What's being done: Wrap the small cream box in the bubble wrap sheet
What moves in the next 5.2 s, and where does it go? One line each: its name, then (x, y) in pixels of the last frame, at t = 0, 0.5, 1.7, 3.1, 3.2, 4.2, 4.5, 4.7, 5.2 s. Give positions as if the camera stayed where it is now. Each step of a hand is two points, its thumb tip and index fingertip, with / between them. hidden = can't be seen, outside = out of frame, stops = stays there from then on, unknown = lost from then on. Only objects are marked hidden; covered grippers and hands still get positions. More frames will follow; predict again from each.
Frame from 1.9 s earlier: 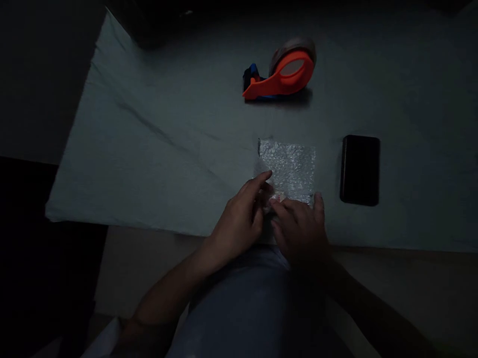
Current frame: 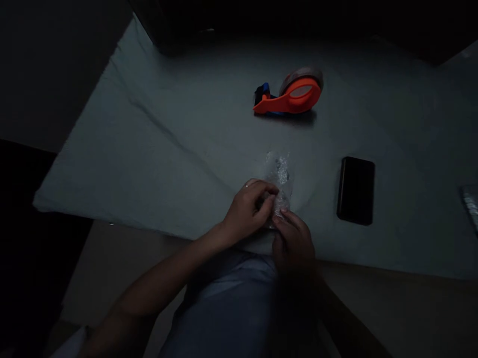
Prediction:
bubble wrap sheet: (278, 187) (281, 180) (283, 183) (274, 194) (275, 191) (274, 189) (271, 192) (271, 192) (271, 202)
small cream box: hidden hidden hidden hidden (276, 210) (275, 192) (275, 193) (274, 194) (276, 208)
left hand: (273, 196)/(279, 195) (283, 194)/(293, 183) (292, 202)/(284, 204) (271, 189)/(270, 197) (271, 186)/(268, 195) (270, 178)/(261, 169) (265, 178)/(262, 174) (265, 177)/(266, 178) (271, 184)/(274, 174)
right hand: (280, 235)/(272, 218) (279, 233)/(269, 222) (280, 237)/(270, 228) (284, 216)/(278, 208) (285, 206)/(279, 202) (277, 206)/(276, 187) (285, 204)/(275, 190) (285, 205)/(275, 191) (284, 218)/(281, 204)

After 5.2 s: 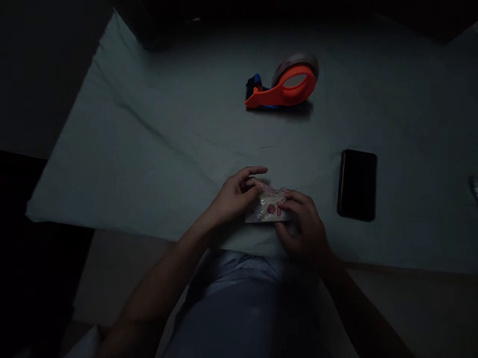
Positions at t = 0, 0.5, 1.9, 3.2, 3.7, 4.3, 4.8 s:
bubble wrap sheet: (266, 203) (270, 218) (268, 211) (267, 194) (266, 196) (263, 183) (260, 196)
small cream box: (272, 209) (275, 218) (268, 217) (263, 207) stops
left hand: (265, 185)/(268, 173) (275, 237)/(284, 204) (270, 220)/(266, 192) (228, 212)/(244, 191) (247, 185)/(239, 166) (240, 174)/(238, 158) (227, 221)/(239, 218)
right hand: (281, 220)/(277, 205) (281, 230)/(282, 214) (278, 203)/(272, 208) (300, 217)/(304, 191) (289, 192)/(287, 179) (287, 181)/(290, 164) (294, 241)/(294, 248)

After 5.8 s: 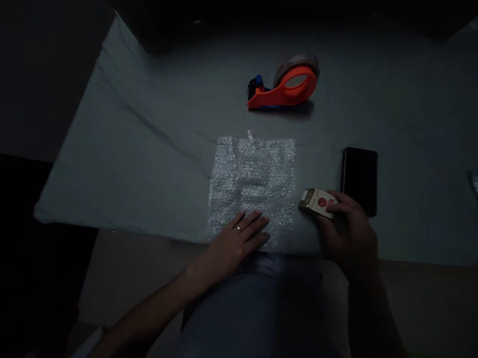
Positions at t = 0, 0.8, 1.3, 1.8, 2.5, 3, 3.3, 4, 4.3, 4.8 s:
bubble wrap sheet: (252, 191) (270, 190) (268, 185) (273, 176) (271, 175) (275, 176) (275, 175) (283, 177) (285, 176) (277, 180)
small cream box: (320, 203) (271, 198) (273, 198) (273, 198) (266, 195) (272, 196) (270, 197) (274, 200) (275, 201) (280, 204)
left hand: (256, 245)/(270, 235) (277, 253)/(287, 243) (274, 223)/(272, 222) (267, 192)/(266, 193) (243, 194)/(235, 201) (248, 193)/(233, 175) (253, 194)/(247, 180) (257, 200)/(273, 171) (268, 210)/(276, 205) (278, 216)/(281, 211)
right hand: (319, 215)/(327, 210) (279, 208)/(273, 202) (291, 234)/(291, 225) (293, 205)/(296, 205) (274, 208)/(263, 197) (275, 209)/(267, 199) (276, 209)/(266, 199) (279, 210)/(272, 199) (288, 215)/(287, 201) (294, 207)/(307, 191)

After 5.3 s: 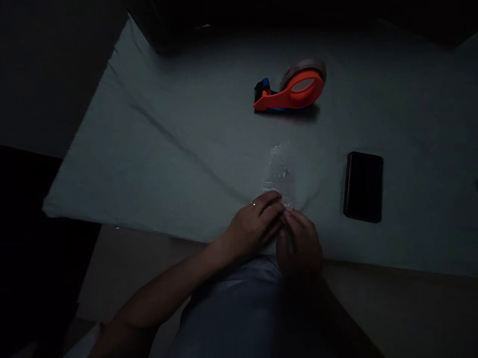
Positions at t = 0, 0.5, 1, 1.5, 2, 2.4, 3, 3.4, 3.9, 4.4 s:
bubble wrap sheet: (280, 181) (281, 183) (279, 183) (281, 186) (277, 173) (279, 176) (280, 184) (276, 210) (278, 225) (274, 210)
small cream box: (281, 206) (279, 206) (277, 206) (277, 209) (278, 189) (276, 190) (280, 188) (276, 214) (278, 229) (273, 216)
left hand: (281, 220)/(284, 208) (281, 219)/(282, 209) (280, 200)/(288, 189) (278, 174)/(282, 165) (268, 155)/(258, 146) (277, 161)/(275, 160) (288, 192)/(283, 172) (278, 225)/(279, 198) (274, 217)/(284, 218) (267, 219)/(281, 224)
right hand: (280, 231)/(281, 211) (290, 226)/(283, 210) (285, 223)/(276, 209) (280, 225)/(276, 208) (286, 179)/(278, 180) (286, 189)/(282, 182) (286, 190)/(294, 168) (277, 227)/(279, 197) (285, 225)/(279, 207) (275, 223)/(281, 193)

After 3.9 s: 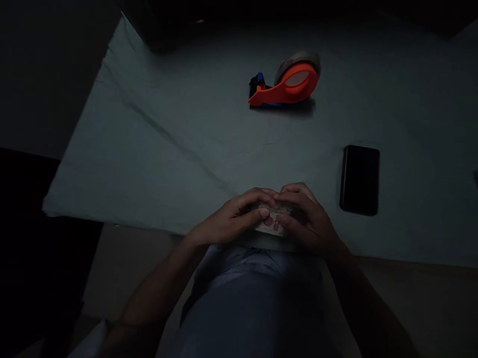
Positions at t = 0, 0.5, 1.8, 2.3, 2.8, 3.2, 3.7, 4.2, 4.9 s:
bubble wrap sheet: (273, 218) (269, 204) (267, 191) stops
small cream box: (273, 222) (269, 210) (267, 194) stops
black smartphone: (360, 179) (360, 179) (347, 184) (343, 187) stops
left hand: (269, 210)/(278, 211) (261, 212)/(275, 217) (235, 213)/(235, 188) unknown
right hand: (280, 217)/(273, 200) (270, 216)/(276, 186) (330, 188)/(365, 169) (326, 193)/(365, 173) (344, 196)/(375, 180) (354, 211)/(349, 203) (318, 206)/(359, 180) (333, 207)/(341, 191) (345, 207)/(347, 191)

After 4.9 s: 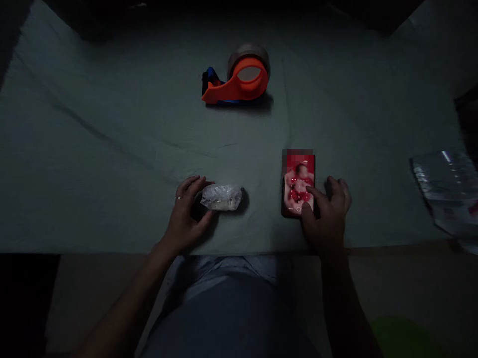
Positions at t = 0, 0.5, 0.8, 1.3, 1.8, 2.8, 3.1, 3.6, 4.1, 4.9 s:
bubble wrap sheet: (222, 197) (222, 197) (222, 197) (222, 197) (222, 197) (222, 197) (222, 197) (222, 197) (216, 194) (219, 173)
black smartphone: (300, 184) (300, 184) (300, 184) (300, 184) (300, 184) (311, 170) (311, 170) (299, 171) stops
left hand: (213, 208)/(208, 178) (213, 208)/(207, 178) (214, 208)/(208, 179) (214, 208)/(208, 179) (214, 208)/(207, 179) (214, 208)/(205, 178) (213, 208)/(205, 178) (216, 214)/(209, 182) (218, 203)/(217, 175) (220, 208)/(216, 188)
right hand: (304, 203)/(304, 188) (305, 208)/(306, 191) (311, 210)/(334, 184) (306, 210)/(331, 184) (298, 210)/(328, 183) (294, 192)/(336, 163) (295, 178)/(330, 150) (247, 207)/(229, 195) (227, 189)/(218, 191) (228, 202)/(230, 196)

